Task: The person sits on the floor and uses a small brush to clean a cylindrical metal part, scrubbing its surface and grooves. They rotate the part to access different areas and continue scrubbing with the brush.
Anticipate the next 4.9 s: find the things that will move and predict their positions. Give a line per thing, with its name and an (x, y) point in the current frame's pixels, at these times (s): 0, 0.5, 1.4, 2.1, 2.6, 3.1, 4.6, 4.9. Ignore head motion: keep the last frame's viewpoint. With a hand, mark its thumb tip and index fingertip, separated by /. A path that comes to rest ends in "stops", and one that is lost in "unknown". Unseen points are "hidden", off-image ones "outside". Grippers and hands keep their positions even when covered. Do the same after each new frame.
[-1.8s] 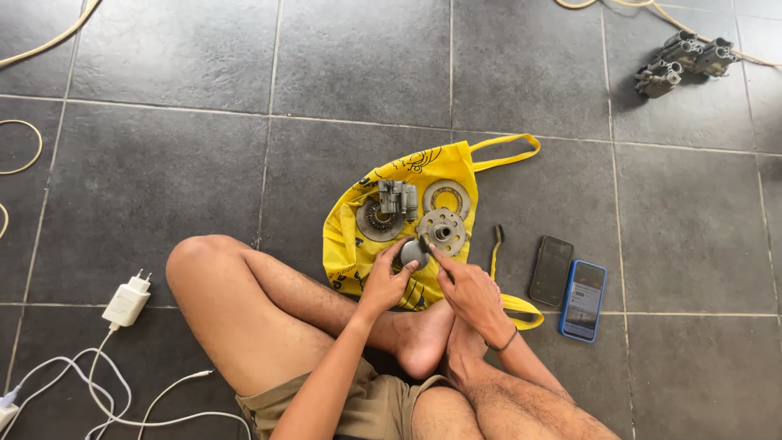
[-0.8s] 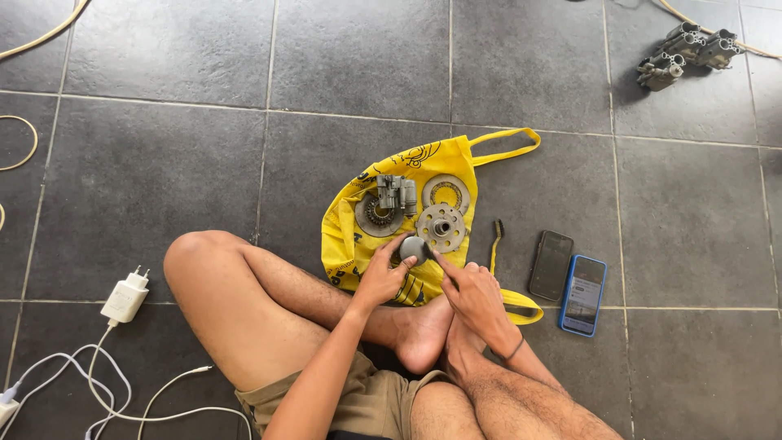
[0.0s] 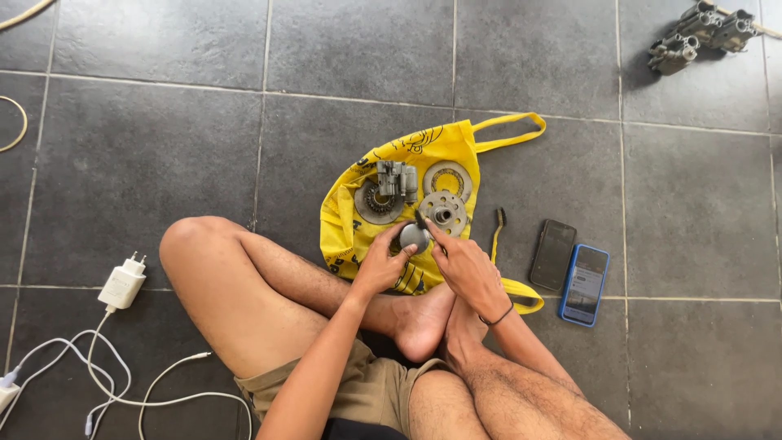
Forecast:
small yellow-handled brush: (424, 224) (425, 227) (427, 237) (448, 256) (424, 230) (426, 228) (427, 241) (418, 223)
right hand: (434, 244)/(423, 224) (437, 250)/(427, 229) (438, 262)/(431, 243) (449, 263)/(451, 256) (424, 238)/(425, 233) (431, 232)/(423, 229) (428, 253)/(424, 249) (423, 234)/(418, 231)

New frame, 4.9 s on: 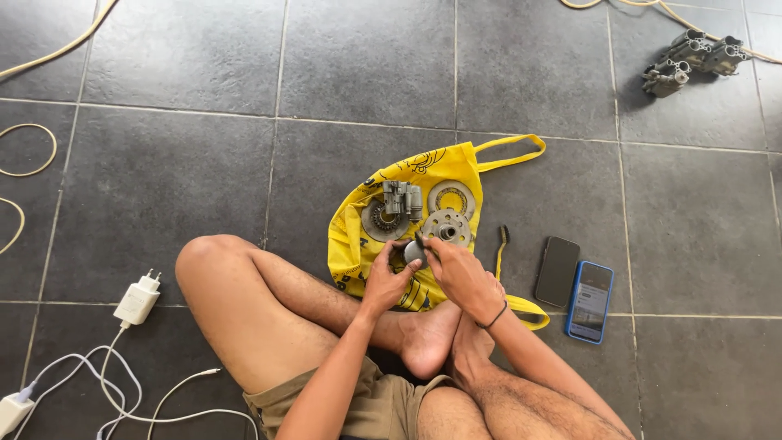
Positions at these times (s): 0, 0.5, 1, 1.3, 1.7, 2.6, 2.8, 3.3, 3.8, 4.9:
small yellow-handled brush: (423, 241) (422, 239) (416, 238) (429, 261) (428, 252) (424, 239) (432, 262) (433, 264) (431, 266) (421, 256)
left hand: (420, 259)/(411, 245) (420, 258)/(412, 246) (421, 260)/(411, 246) (422, 259)/(412, 247) (410, 251)/(411, 245) (422, 265)/(411, 240) (428, 273)/(409, 239) (426, 273)/(408, 242) (422, 272)/(407, 241) (416, 273)/(407, 240)
right hand: (428, 252)/(422, 249) (430, 246)/(425, 247) (421, 249)/(418, 247) (423, 264)/(431, 259) (425, 259)/(442, 255) (428, 250)/(425, 247) (428, 272)/(433, 269) (435, 278)/(437, 273) (432, 280)/(437, 277) (417, 268)/(431, 266)

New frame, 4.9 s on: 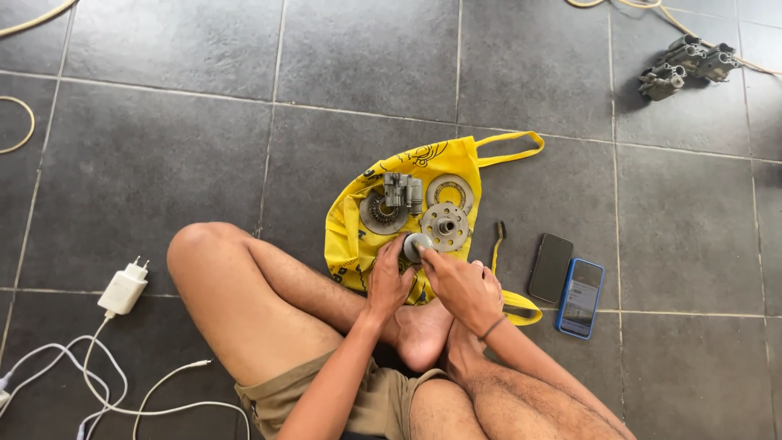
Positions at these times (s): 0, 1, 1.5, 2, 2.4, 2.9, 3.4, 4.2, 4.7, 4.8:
gray cylindrical metal part: (415, 247) (419, 245) (419, 245) (419, 254) (424, 262) stops
small yellow-handled brush: (419, 249) (410, 251) (404, 249) (453, 274) (453, 275) (451, 268) (442, 263) (427, 248) (435, 251) (438, 256)
left hand: (413, 266)/(405, 232) (415, 263)/(408, 235) (413, 264)/(408, 236) (441, 274)/(406, 240) (430, 267)/(418, 249) (432, 267)/(420, 246) stops
right hand: (416, 261)/(428, 260) (408, 268)/(422, 268) (409, 263)/(417, 265) (448, 279)/(451, 271) (452, 281)/(453, 274) (449, 273)/(446, 267) (439, 269)/(437, 264) (430, 253)/(425, 250) (437, 257)/(434, 252) (439, 262)/(435, 257)

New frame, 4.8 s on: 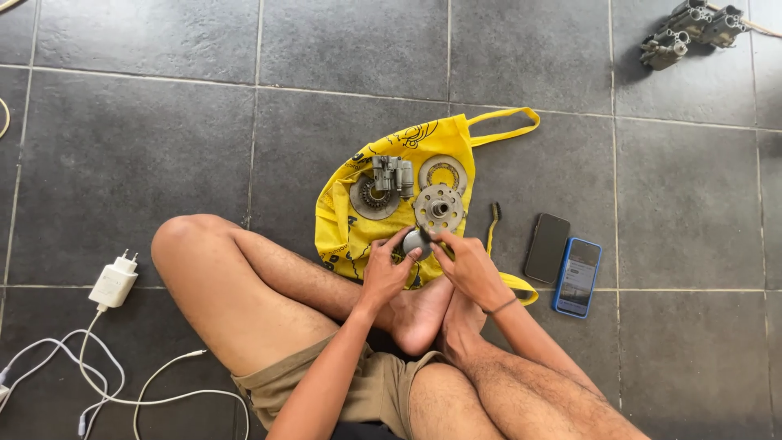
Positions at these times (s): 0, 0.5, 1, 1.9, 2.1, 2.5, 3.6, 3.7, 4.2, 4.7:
small yellow-handled brush: (430, 240) (440, 239) (439, 242) (424, 230) (440, 255) (450, 257) (437, 240) (441, 251) (444, 257) (444, 260)
left hand: (420, 248)/(413, 224) (421, 246)/(414, 223) (421, 246)/(414, 223) (421, 246)/(412, 223) (421, 247)/(416, 224) (430, 250)/(393, 217) (429, 248)/(413, 225) stops
right hand: (431, 246)/(427, 241) (435, 244)/(433, 238) (435, 247)/(432, 243) (423, 234)/(420, 230) (435, 257)/(434, 253) (447, 262)/(448, 255) (435, 245)/(433, 240) (441, 256)/(441, 251) (442, 260)/(441, 256) (444, 265)/(442, 262)

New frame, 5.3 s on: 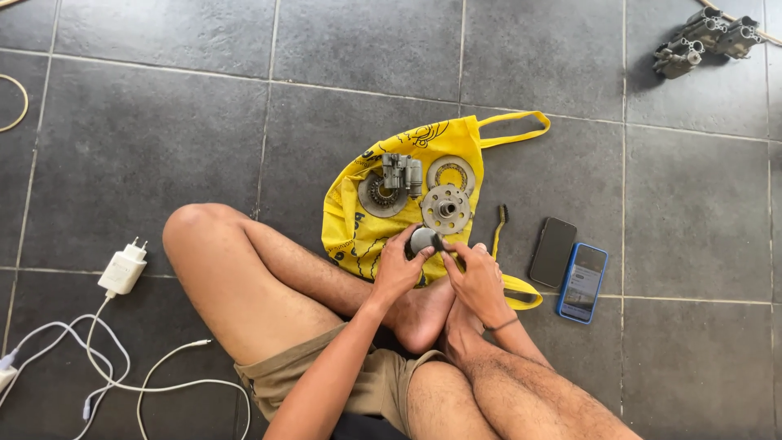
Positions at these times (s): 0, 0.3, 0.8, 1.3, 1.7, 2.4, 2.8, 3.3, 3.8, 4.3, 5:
small yellow-handled brush: (447, 251) (446, 252) (448, 258) (448, 259) (446, 253) (444, 244) (441, 241) (440, 244) (436, 236) (441, 236) (446, 247)
right hand: (442, 254)/(442, 250) (445, 255)/(444, 251) (446, 261)/(446, 257) (444, 261)/(444, 256) (442, 256)/(440, 250) (442, 250)/(440, 243) (440, 246)/(439, 240) (439, 249)/(438, 243) (432, 239)/(431, 233) (435, 239)/(435, 233) (442, 252)/(440, 246)

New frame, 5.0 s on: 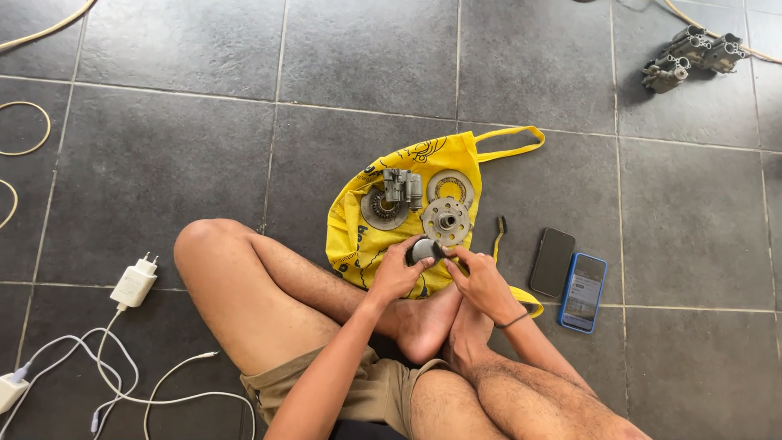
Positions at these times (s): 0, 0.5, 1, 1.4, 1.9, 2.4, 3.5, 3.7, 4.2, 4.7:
small yellow-handled brush: (447, 257) (440, 254) (470, 257) (470, 257) (465, 261) (451, 263) (440, 251) (442, 259) (452, 279) (458, 274)
left hand: (434, 259)/(428, 236) (431, 260)/(427, 239) (428, 253)/(430, 232) (436, 255)/(431, 233) (433, 238)/(430, 241) (431, 270)/(419, 226) (415, 242)/(414, 226) (417, 245)/(417, 224) (427, 262)/(418, 223) (425, 262)/(416, 225)
right hand: (443, 262)/(441, 256) (437, 257)/(435, 254) (473, 259)/(475, 242) (475, 261)/(475, 246) (470, 266)/(469, 251) (454, 266)/(455, 242) (436, 249)/(438, 238) (439, 247)/(444, 239) (449, 252)/(440, 241) (456, 252)/(456, 238)

